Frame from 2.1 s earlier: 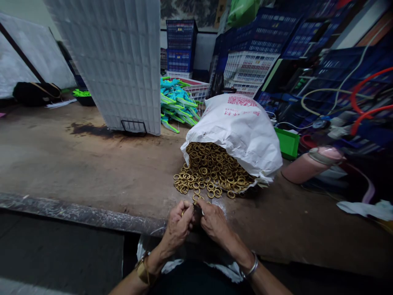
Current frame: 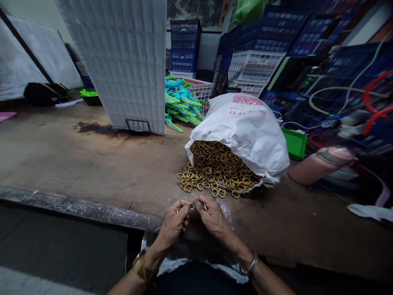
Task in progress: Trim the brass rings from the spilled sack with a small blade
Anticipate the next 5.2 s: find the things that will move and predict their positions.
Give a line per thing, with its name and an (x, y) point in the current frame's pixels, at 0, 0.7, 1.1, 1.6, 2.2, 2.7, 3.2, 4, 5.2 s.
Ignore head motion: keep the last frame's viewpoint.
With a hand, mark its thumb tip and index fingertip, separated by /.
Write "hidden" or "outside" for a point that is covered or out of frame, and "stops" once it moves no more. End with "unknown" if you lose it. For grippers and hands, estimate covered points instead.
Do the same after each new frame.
small dark blade: (204, 206) (203, 204) (200, 204) (207, 198) (209, 195) (205, 202) (206, 199) (199, 212) (205, 199)
brass ring: hidden hidden hidden hidden (205, 201) (194, 206) (196, 207) (192, 208) hidden
left hand: (192, 203)/(190, 210) (196, 205)/(192, 211) (197, 206)/(192, 214) (185, 203)/(186, 207) (193, 203)/(191, 206) (197, 206)/(194, 207) (199, 209)/(197, 214) (196, 207)/(192, 215) (184, 203)/(186, 204)
right hand: (196, 201)/(195, 209) (202, 206)/(196, 208) (208, 211)/(200, 207) (208, 201)/(206, 198) (209, 199)/(206, 196) (199, 203)/(200, 207) (196, 201)/(197, 207) (205, 219)/(196, 215) (205, 204)/(204, 200)

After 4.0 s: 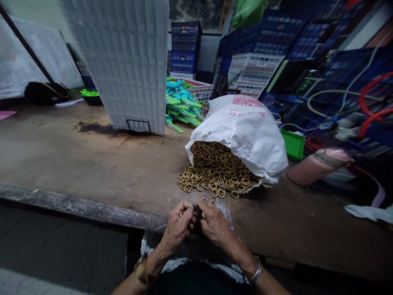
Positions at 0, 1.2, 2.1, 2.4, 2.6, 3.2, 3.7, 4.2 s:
small dark blade: (199, 211) (205, 199) (205, 201) (210, 202) (207, 204) (213, 210) (210, 210) (214, 204)
left hand: (196, 206)/(192, 215) (184, 203)/(186, 203) (194, 202)/(193, 199) (191, 202)/(190, 199) (191, 207)/(190, 203) (200, 207)/(199, 210) (201, 210)/(201, 217) (202, 211)/(200, 219)
right hand: (205, 218)/(196, 215) (205, 204)/(204, 200) (213, 207)/(207, 202) (211, 206)/(208, 202) (206, 207)/(205, 202) (203, 206)/(203, 211) (200, 206)/(201, 216) (204, 206)/(204, 216)

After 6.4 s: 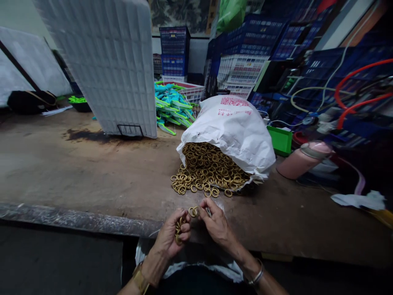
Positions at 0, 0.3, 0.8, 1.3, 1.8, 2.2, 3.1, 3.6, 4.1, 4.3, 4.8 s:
small dark blade: (208, 211) (204, 214) (204, 212) (203, 218) (205, 210) (195, 210) (201, 212) (204, 219) (202, 218) (203, 216) (201, 214)
handful of brass rings: (179, 230) (183, 232) (180, 239) (177, 247) (173, 256) (159, 264) hidden hidden hidden hidden hidden
brass ring: (193, 211) (192, 212) (191, 212) (193, 212) (189, 240) hidden hidden hidden hidden hidden hidden
brass ring: (193, 211) (193, 211) (193, 211) (193, 211) (193, 211) (193, 211) (195, 215) (191, 219) stops
left hand: (186, 209)/(185, 214) (190, 211)/(189, 215) (194, 214)/(191, 222) (193, 213)/(189, 222) (188, 236)/(183, 245) (166, 246)/(166, 250) (186, 253)/(184, 263) (194, 220)/(192, 227) (192, 222)/(192, 229) (192, 218)/(190, 228) (194, 218)/(192, 227)
right hand: (201, 208)/(201, 211) (196, 211)/(197, 214) (194, 210)/(197, 216) (201, 219)/(196, 220) (212, 217)/(204, 211) (195, 214)/(195, 209) (201, 215)/(196, 212) (195, 219)/(192, 220) (193, 213)/(196, 223) (195, 212)/(198, 221) (191, 212)/(194, 223)

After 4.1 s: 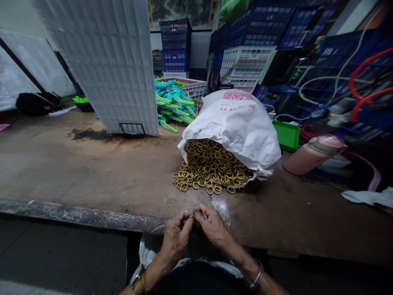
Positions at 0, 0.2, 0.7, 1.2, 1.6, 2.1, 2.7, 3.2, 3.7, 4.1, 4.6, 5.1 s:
small dark blade: (204, 215) (205, 213) (203, 211) (205, 205) (198, 216) (197, 217) (193, 196) (177, 186) (208, 190) (214, 205) (210, 202) (202, 215)
brass ring: (191, 216) (193, 216) (193, 216) (194, 213) (192, 213) (192, 213) (190, 217) (170, 218) (176, 226) hidden hidden hidden
left hand: (194, 219)/(194, 225) (194, 215)/(192, 225) (195, 215)/(194, 224) (193, 212)/(194, 220) (191, 210)/(190, 219) (192, 211)/(190, 221) (187, 218)/(189, 227) (168, 212)/(174, 211) (181, 206)/(182, 206) (198, 210)/(195, 219) (200, 210)/(199, 219) (199, 209)/(196, 216)
right hand: (194, 210)/(198, 220) (197, 209)/(200, 218) (193, 209)/(196, 220) (196, 205)/(198, 218) (202, 221)/(194, 220) (206, 225)/(194, 217) (202, 203)/(194, 198) (183, 188)/(179, 186) (199, 189)/(200, 196) (200, 208)/(204, 215) (200, 205)/(204, 213) (208, 220)/(200, 217)

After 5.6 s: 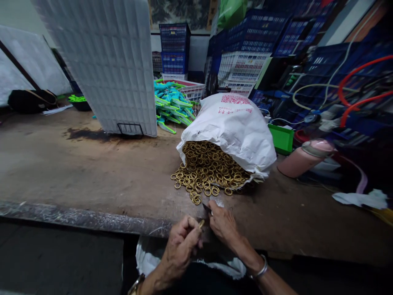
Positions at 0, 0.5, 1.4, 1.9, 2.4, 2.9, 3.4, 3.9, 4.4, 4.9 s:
small dark blade: (208, 209) (199, 195) (204, 202) (198, 214) (205, 204) (195, 193) (202, 207) (202, 207) (202, 200) (200, 201)
brass ring: (201, 224) (180, 233) hidden hidden hidden hidden hidden hidden hidden hidden
brass ring: hidden hidden (194, 210) (194, 212) (202, 224) (179, 231) hidden hidden hidden hidden
brass ring: hidden hidden hidden hidden hidden (190, 198) (191, 207) stops
left hand: (199, 223)/(196, 232) (186, 213)/(188, 213) (196, 211)/(194, 218) (195, 211)/(192, 219) (198, 221)/(197, 230) (186, 212)/(188, 212) (188, 204)/(187, 204) (193, 206)/(190, 211) (196, 206)/(192, 212) (190, 204)/(187, 210)
right hand: (213, 216)/(205, 210) (202, 199)/(199, 197) (195, 204)/(197, 212) (203, 219)/(197, 218) (211, 212)/(203, 207) (196, 196)/(195, 194) (196, 206)/(194, 207) (193, 203)/(194, 210) (194, 200)/(194, 206) (194, 198)/(192, 204)

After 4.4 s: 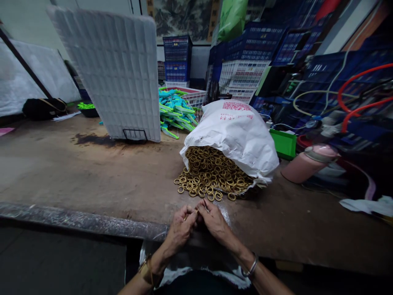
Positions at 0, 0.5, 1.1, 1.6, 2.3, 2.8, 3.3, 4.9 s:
small dark blade: (205, 205) (204, 205) (206, 211) (203, 205) (209, 206) (207, 212) (197, 217) (204, 209)
left hand: (199, 210)/(195, 217) (193, 208)/(191, 215) (194, 212)/(193, 218) (194, 214)/(195, 220) (190, 211)/(190, 216) (191, 211)/(188, 217) (194, 214)/(191, 219) (187, 212)/(186, 221)
right hand: (197, 204)/(197, 211) (197, 203)/(195, 209) (196, 207)/(197, 214) (195, 207)/(197, 216) (196, 206)/(195, 212) (200, 207)/(198, 213) (205, 226)/(195, 218) (193, 210)/(194, 223)

